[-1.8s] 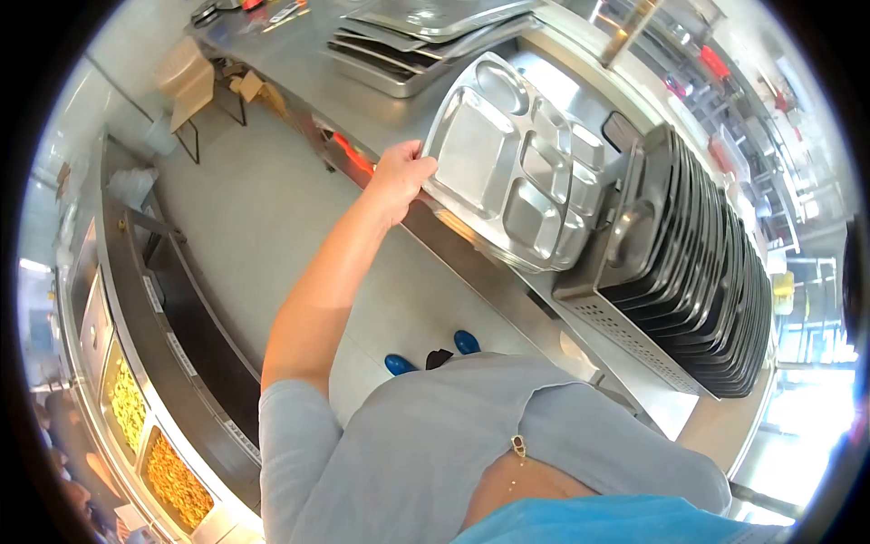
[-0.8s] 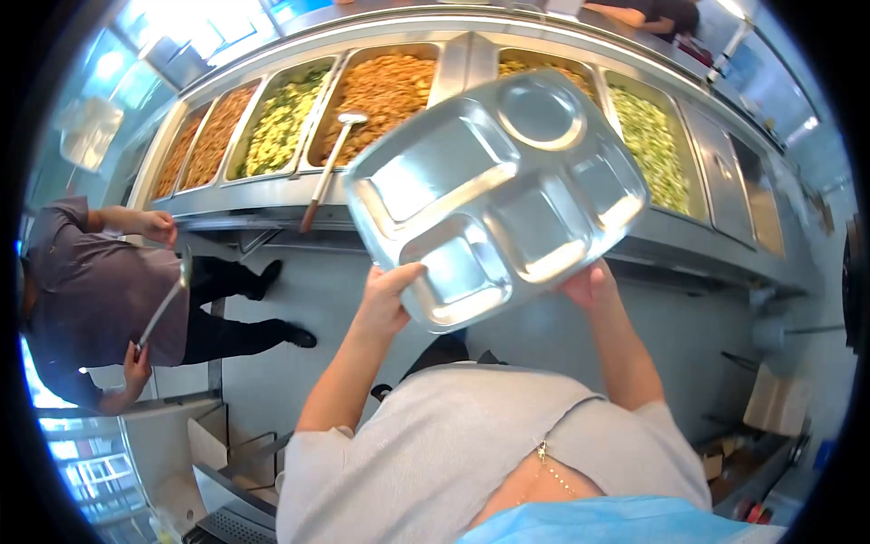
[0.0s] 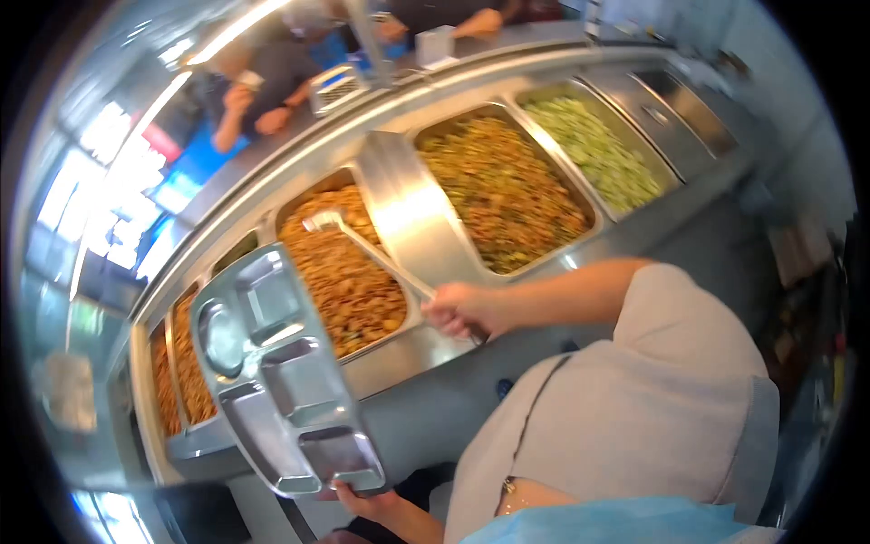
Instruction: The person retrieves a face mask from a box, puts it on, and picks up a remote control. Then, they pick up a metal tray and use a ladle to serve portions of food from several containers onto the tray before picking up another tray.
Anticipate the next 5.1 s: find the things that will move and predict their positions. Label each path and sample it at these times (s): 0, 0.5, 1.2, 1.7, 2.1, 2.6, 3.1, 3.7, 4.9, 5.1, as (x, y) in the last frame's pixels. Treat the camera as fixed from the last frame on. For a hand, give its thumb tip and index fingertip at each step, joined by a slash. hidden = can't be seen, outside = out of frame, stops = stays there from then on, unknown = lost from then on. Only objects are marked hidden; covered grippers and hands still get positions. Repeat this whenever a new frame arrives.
steel compartment tray: (279, 374) (395, 239) (417, 238) (404, 225) (410, 212) (441, 177) (435, 214) (298, 477) (164, 410) (156, 396)
long steel ladle: (391, 269) (612, 106) (519, 97) (510, 104) (515, 96) (520, 117) (523, 102) (411, 196) (181, 324) (191, 317)
left hand: (336, 485)/(335, 468) (426, 332)/(416, 330) (466, 316)/(464, 311) (431, 282)/(430, 282) (424, 263)/(424, 261) (447, 226)/(452, 223) (458, 282)/(458, 275) (371, 532)/(365, 524) (176, 459)/(176, 453) (162, 442)/(163, 438)
right hand: (423, 307)/(440, 312) (638, 155)/(628, 137) (537, 130)/(521, 125) (531, 124)/(519, 126) (550, 111)/(534, 113) (582, 159)/(560, 137) (586, 151)/(561, 133) (479, 216)/(465, 190) (238, 319)/(232, 304) (241, 327)/(238, 307)

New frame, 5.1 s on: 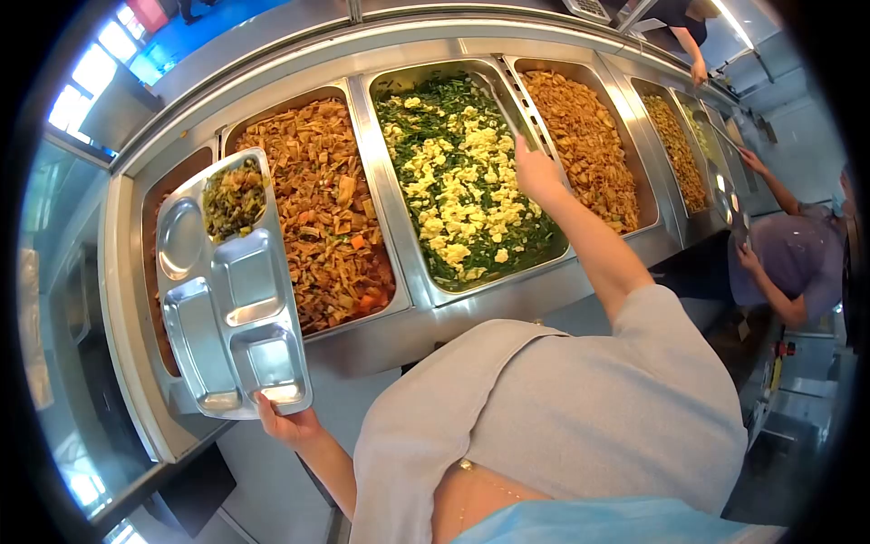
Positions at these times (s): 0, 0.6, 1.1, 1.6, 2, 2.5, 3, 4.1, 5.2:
steel compartment tray: (228, 286) (237, 170) (282, 123) (366, 124) (427, 115) (353, 169) (184, 328) (175, 202) (227, 135)
long steel ladle: (506, 120) (420, 119) (452, 119) (526, 127) (525, 164) (466, 157) (364, 124) (350, 132) (336, 127)
left hand: (260, 398)/(256, 385) (225, 301)/(229, 294) (251, 246)/(253, 240) (356, 189)/(356, 184) (406, 175)/(410, 172) (344, 248)/(351, 239) (219, 417)/(225, 407) (175, 278)/(192, 265) (241, 172)/(250, 164)
right hand: (530, 165)/(521, 137) (437, 153)/(428, 139) (473, 147)/(465, 137) (569, 162)/(553, 146) (576, 217)/(559, 185) (552, 205)/(530, 179) (407, 155)/(392, 129) (368, 137)/(364, 133) (367, 154)/(369, 138)

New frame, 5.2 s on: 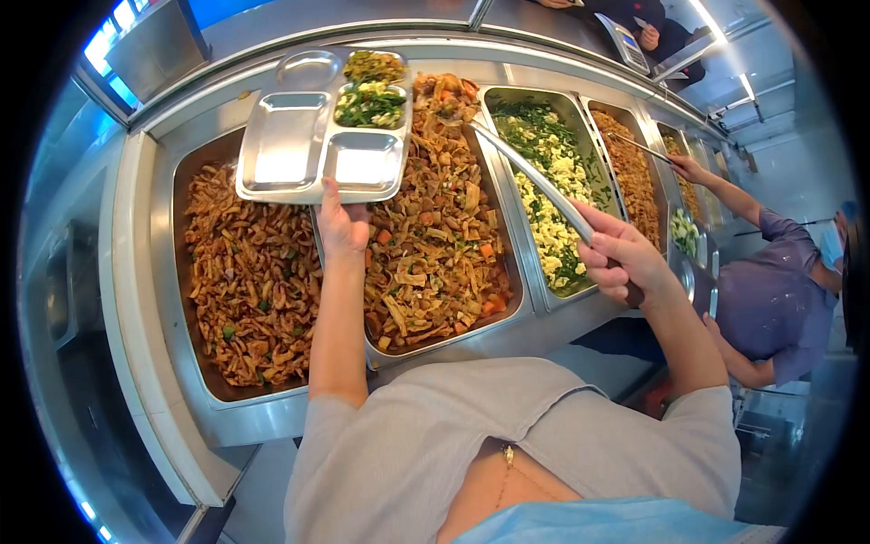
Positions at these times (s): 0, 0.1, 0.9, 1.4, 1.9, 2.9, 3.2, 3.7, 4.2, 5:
steel compartment tray: (326, 125) (344, 117) (384, 122) (343, 47) (334, 14) (574, 46) hidden hidden hidden hidden
long steel ladle: (533, 177) (515, 187) (504, 200) (474, 336) (455, 335) (522, 374) (572, 463) (640, 476) (669, 448) (684, 440)
left hand: (325, 179)/(328, 167) (341, 169)/(347, 156) (355, 176)/(364, 155) (304, 90)/(326, 77) (298, 44)/(320, 36) (527, 173)/(534, 140) (616, 376)/(623, 349) (672, 427)/(674, 421) (700, 399)/(700, 394) (691, 443)/(690, 440)
right hand: (595, 237)/(570, 204) (582, 255)/(556, 217) (536, 299)/(538, 257) (516, 399)/(520, 377) (493, 405)/(495, 391) (527, 436)/(521, 406) (563, 508)/(560, 488) (623, 500)/(624, 490) (660, 467)/(658, 460) (676, 452)/(676, 445)

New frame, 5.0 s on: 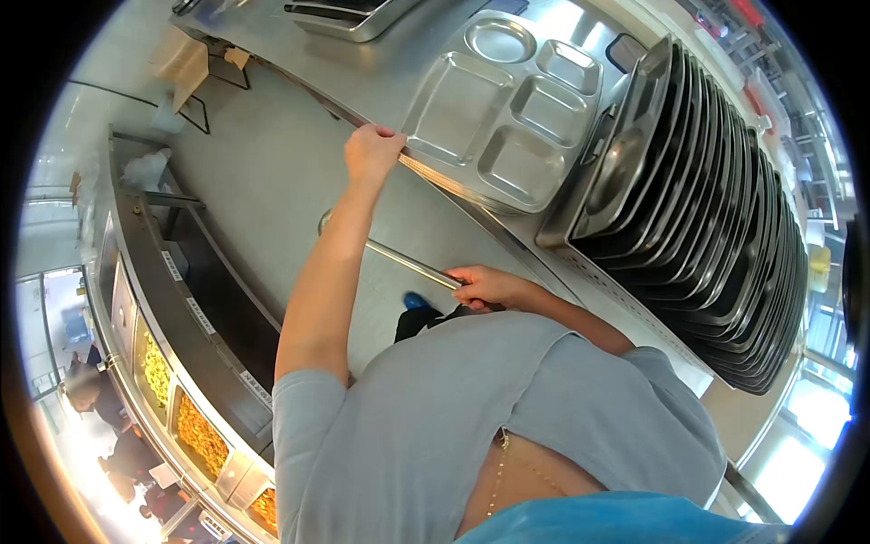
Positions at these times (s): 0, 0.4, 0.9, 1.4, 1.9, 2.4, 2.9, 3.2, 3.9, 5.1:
long steel ladle: (408, 262) (353, 244) (262, 235) (129, 361) (147, 408) (150, 397) (146, 397) (135, 371) (121, 380) (169, 445)
steel compartment tray: (503, 116) (472, 86) (142, 275) (184, 397) (214, 431) (218, 471) (200, 456) (183, 443) (167, 431) (222, 468)
left hand: (399, 136)/(391, 140) (391, 98)/(392, 84) (156, 331)/(157, 324) (213, 453)/(216, 452) (231, 453)/(235, 456) (221, 481)/(223, 479) (201, 473)/(202, 464) (191, 463)/(191, 454) (179, 445)/(180, 439) (240, 477)/(236, 470)
right hand: (454, 299)/(435, 285) (392, 276)/(380, 264) (264, 237)/(261, 234) (138, 344)/(145, 348) (152, 395)/(155, 396) (151, 390)/(152, 390) (145, 387)/(148, 390) (135, 361)/(137, 363) (117, 366)/(121, 370) (149, 406)/(150, 423)

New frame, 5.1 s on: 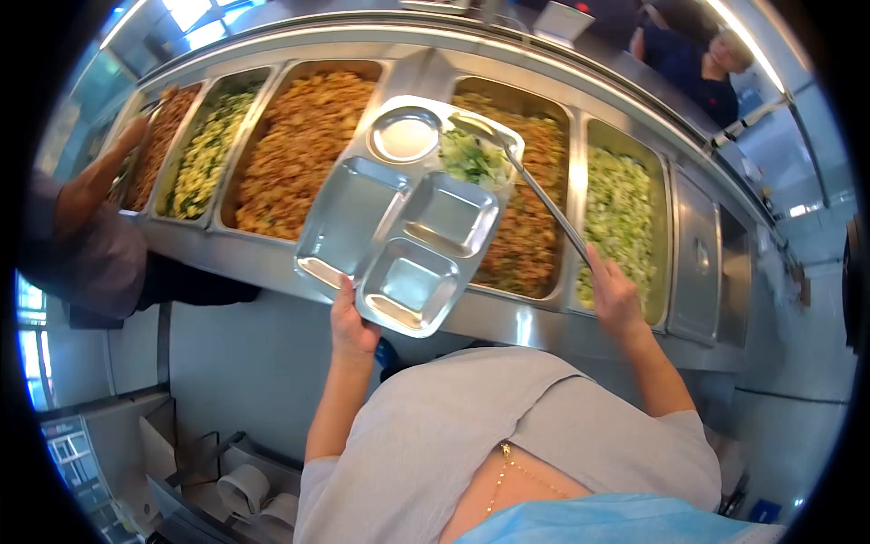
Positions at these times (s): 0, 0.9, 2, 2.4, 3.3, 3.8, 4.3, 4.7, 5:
long steel ladle: (541, 199) (321, 78) (275, 83) (248, 87) (255, 107) (288, 89) (256, 90) (199, 142) (200, 99)
steel compartment tray: (408, 214) (201, 244) (191, 147) (208, 117) (208, 113) (173, 197) (176, 159) (182, 136) (172, 152)
left hand: (342, 277)/(364, 267) (172, 314)/(191, 306) (144, 187)/(163, 187) (172, 152)/(190, 147) (170, 151)/(189, 142) (133, 251)/(150, 245) (144, 203)/(159, 196) (155, 171)/(170, 164) (145, 190)/(159, 184)
right hand: (600, 284)/(594, 248) (345, 102)/(345, 91) (275, 94)/(283, 92) (237, 105)/(257, 98) (271, 156)/(264, 124) (299, 116)/(304, 100) (250, 120)/(267, 101) (194, 199)/(190, 168) (189, 151)/(205, 124)

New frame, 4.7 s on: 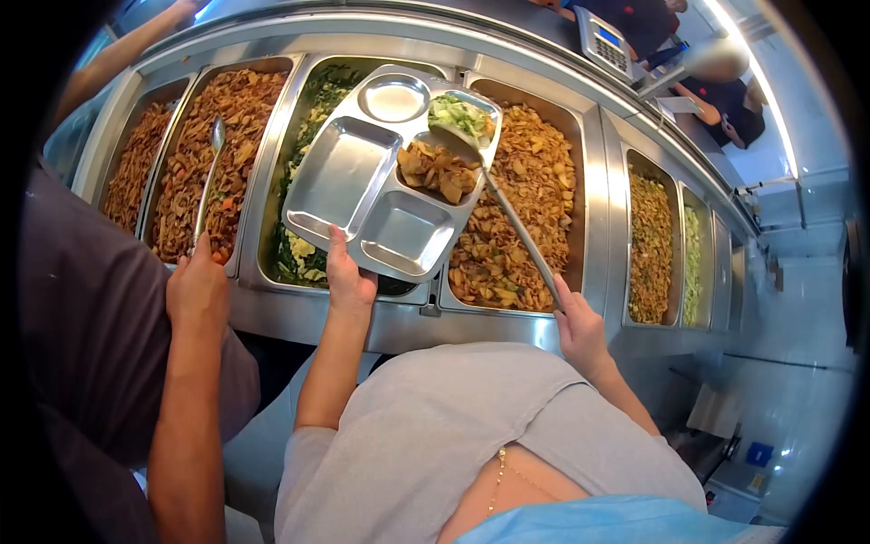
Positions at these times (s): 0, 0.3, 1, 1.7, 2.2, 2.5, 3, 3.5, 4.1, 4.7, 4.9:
long steel ladle: (511, 218) (507, 146) (470, 105) (257, 83) (255, 87) (220, 96) (213, 111) (183, 132) (134, 179) (148, 163) (135, 160)
steel compartment tray: (393, 171) (370, 195) (358, 240) (268, 263) (142, 249) (99, 216) (99, 189) (115, 150) (147, 110) (139, 116) (137, 117)
left hand: (332, 225)/(353, 211) (314, 259)/(334, 244) (302, 318)/(323, 301) (243, 362)/(258, 338) (133, 346)/(143, 326) (86, 296)/(99, 278) (78, 251)/(93, 235) (95, 195)/(111, 180) (126, 138)/(146, 130) (118, 144)/(136, 134) (116, 147)/(132, 137)
right hand: (565, 313)/(564, 277) (551, 249)/(546, 204) (505, 156)/(494, 125) (283, 98)/(285, 101) (273, 90)/(269, 88) (236, 103)/(233, 102) (227, 125)/(226, 116) (188, 160)/(194, 144) (125, 236)/(140, 204) (155, 238)/(143, 207) (141, 218)/(126, 191)

